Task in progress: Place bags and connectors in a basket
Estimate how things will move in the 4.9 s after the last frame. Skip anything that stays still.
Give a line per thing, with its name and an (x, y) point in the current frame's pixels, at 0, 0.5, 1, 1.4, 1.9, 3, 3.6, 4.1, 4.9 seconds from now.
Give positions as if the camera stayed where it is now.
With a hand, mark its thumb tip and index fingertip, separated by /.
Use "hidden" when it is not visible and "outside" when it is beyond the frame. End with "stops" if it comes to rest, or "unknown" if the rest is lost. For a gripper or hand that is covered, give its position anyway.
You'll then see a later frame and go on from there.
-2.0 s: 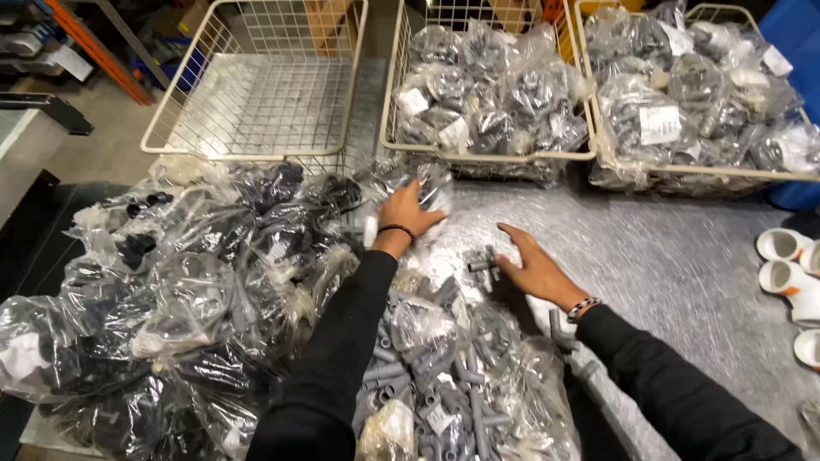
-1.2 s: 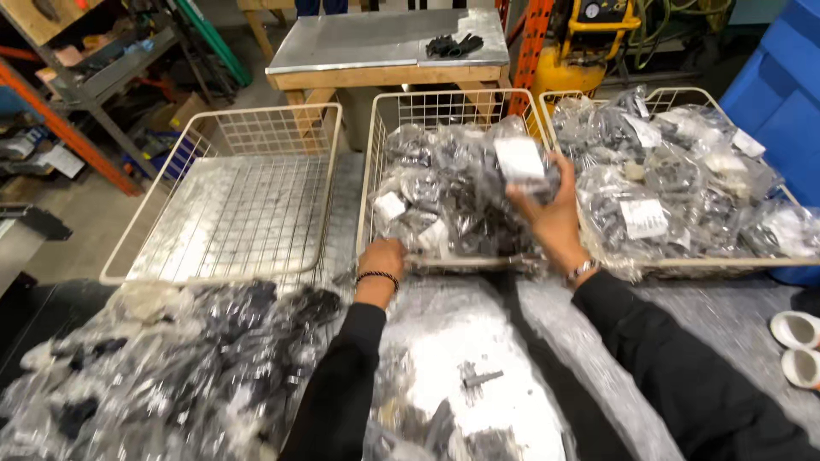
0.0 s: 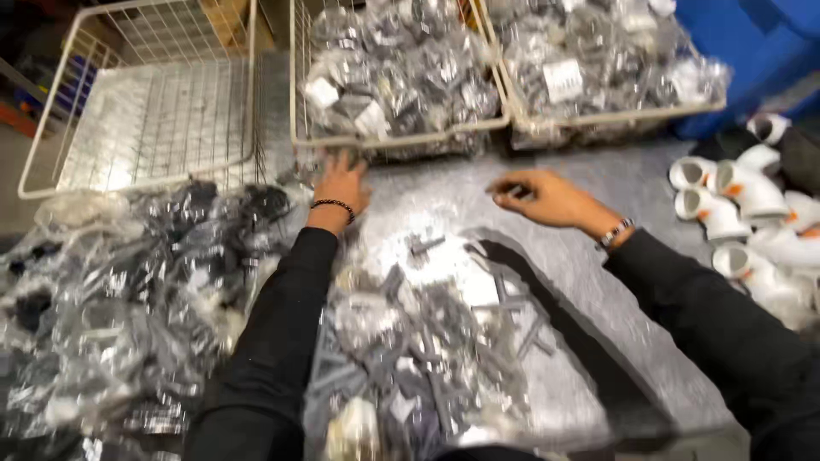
clear bag of grey connectors: (416, 307) (427, 319) (411, 262) (402, 243) (486, 222) outside outside hidden hidden
left hand: (369, 189)/(362, 161) (414, 301)/(411, 272) (398, 228)/(386, 207) (381, 223)/(374, 199) (456, 200)/(442, 185) (536, 147)/(539, 148) (550, 136)/(542, 134) (454, 260)/(458, 255) (412, 319)/(409, 305)
right hand: (498, 200)/(490, 191) (480, 316)/(470, 306) (441, 271)/(446, 238) (426, 262)/(435, 227) (498, 221)/(503, 200) outside outside (581, 275)/(565, 266) (520, 364)/(507, 310)

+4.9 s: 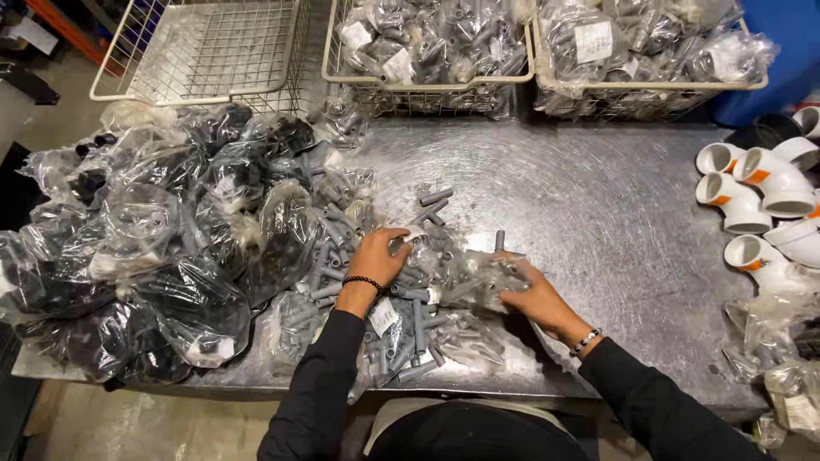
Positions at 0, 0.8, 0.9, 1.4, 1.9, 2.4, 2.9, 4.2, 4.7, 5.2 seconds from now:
open clear bag of grey connectors: (468, 275) (484, 219) (477, 215) (469, 214) (474, 214) (476, 222) stops
grey tee connector: hidden hidden hidden hidden (500, 267) (514, 259) (501, 221) hidden hidden hidden
grey tee connector: hidden hidden hidden (514, 289) (514, 289) (514, 289) (514, 289) (528, 277) hidden hidden
left hand: (408, 245)/(408, 235) (458, 206)/(455, 173) (451, 188)/(461, 180) (470, 171)/(474, 170) (454, 179)/(453, 180) (467, 191)/(466, 190) (485, 187)/(484, 188) stops
right hand: (498, 297)/(496, 252) (514, 218)/(499, 218) (507, 214)/(490, 220) (493, 206)/(494, 210) (511, 201)/(512, 193) (513, 269)/(513, 265) (510, 245)/(510, 236) (540, 293)/(537, 278) (495, 221)/(486, 223) (515, 266)/(510, 251)

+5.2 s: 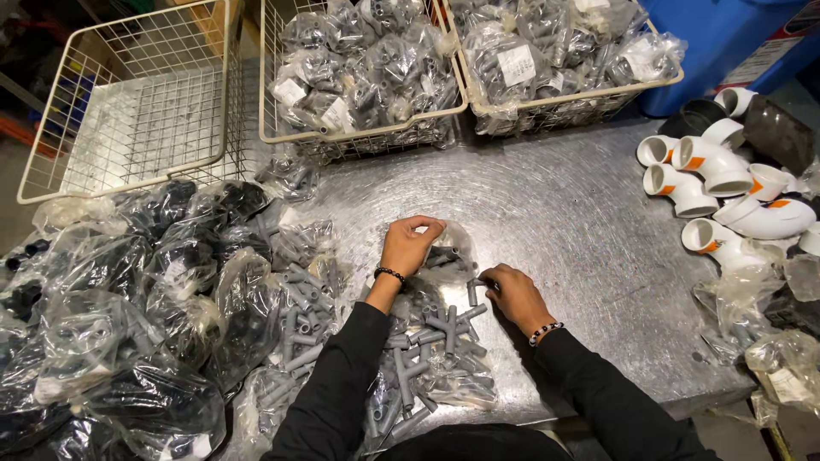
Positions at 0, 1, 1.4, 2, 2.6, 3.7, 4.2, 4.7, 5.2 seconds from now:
open clear bag of grey connectors: (445, 259) (437, 252) (439, 239) (451, 264) (455, 266) (435, 227) (367, 19) (298, 22) (300, 24)
grey tee connector: (470, 315) (470, 315) (470, 315) (474, 316) (466, 262) hidden hidden hidden hidden
left hand: (441, 230)/(446, 225) (437, 229)/(441, 225) (415, 216)/(419, 214) (438, 231)/(442, 231) (448, 232)/(453, 230) (457, 241)/(460, 237) (328, 137)/(332, 140) (331, 135)/(341, 140) (337, 145)/(326, 136)
right hand: (488, 294)/(481, 279) (448, 260)/(449, 252) (481, 243)/(471, 237) (489, 320)/(486, 312) (483, 269)/(479, 258) (444, 240)/(459, 236) (386, 27)/(380, 11) (299, 44)/(305, 42) (326, 76)/(325, 79)

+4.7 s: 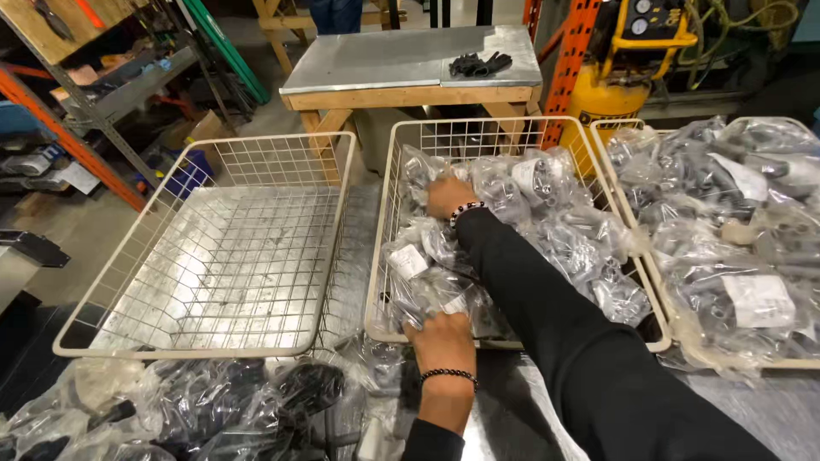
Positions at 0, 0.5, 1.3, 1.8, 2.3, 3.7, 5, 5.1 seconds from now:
left hand: (450, 330)/(461, 335) (469, 372)/(454, 347) outside outside (698, 376)/(681, 360) outside outside outside
right hand: (425, 201)/(430, 196) (515, 340)/(504, 328) outside outside outside outside outside outside

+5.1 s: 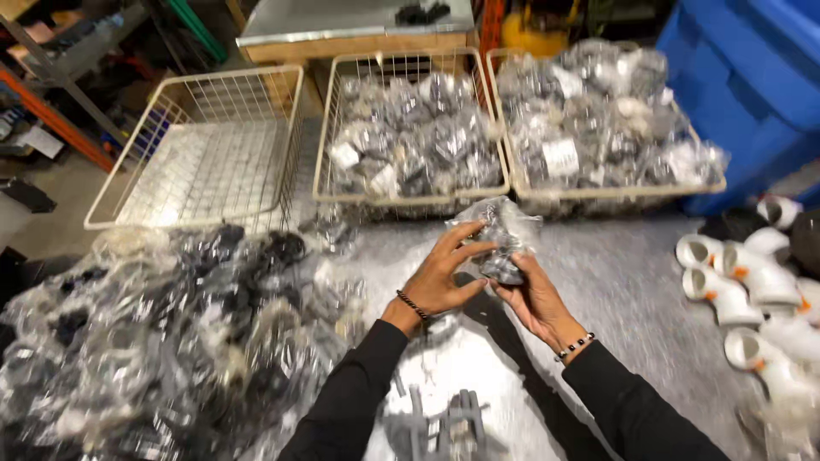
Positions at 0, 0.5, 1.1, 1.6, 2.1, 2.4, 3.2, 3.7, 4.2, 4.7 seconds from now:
clear bag of grey connectors: (500, 238) (478, 89) (461, 100) stops
clear bag of grey connectors: hidden hidden hidden outside (490, 460) (532, 441) (645, 150) (639, 71) (633, 78) (633, 78)
left hand: (486, 281)/(498, 246) (389, 206)/(395, 216) (405, 243)/(406, 228) (469, 456)/(457, 436) outside/(480, 438) (529, 456)/(520, 411) (480, 200)/(477, 187) (464, 204)/(462, 204) (457, 216)/(458, 192) (319, 345)/(324, 332)
right hand: (511, 251)/(507, 251) (466, 101)/(487, 84) (461, 174)/(465, 165) (501, 454)/(504, 433) outside/(491, 434) (525, 455)/(535, 399) (650, 161)/(676, 139) (620, 117)/(617, 73) (608, 148)/(602, 106) (479, 343)/(457, 315)

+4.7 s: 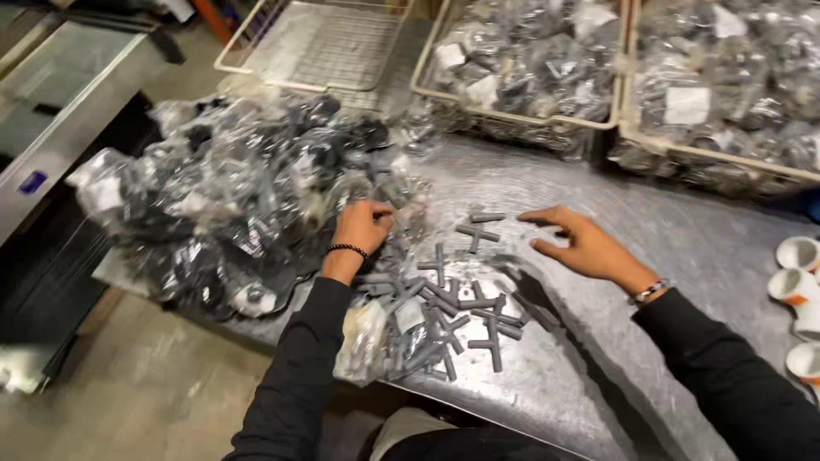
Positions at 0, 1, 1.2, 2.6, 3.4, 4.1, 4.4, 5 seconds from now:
clear bag of grey connectors: hidden (389, 243) (412, 224) (507, 2) (515, 4) stops
small clear bag of grey connectors: (407, 205) (407, 205) (407, 205) (407, 205) (407, 205) (413, 181) (414, 183) (471, 173)
left hand: (387, 216)/(393, 209) (346, 247)/(349, 244) (357, 231)/(361, 227) (444, 104)/(450, 110) (400, 161)/(405, 159) (429, 205)/(423, 179) (420, 194)/(422, 181) (473, 170)/(461, 152)
right hand: (535, 246)/(522, 217) (379, 261)/(401, 224) (412, 247)/(430, 207) (493, 8)/outside (501, 201)/(495, 198) (456, 261)/(452, 262) (459, 243)/(455, 242) (483, 185)/(521, 167)

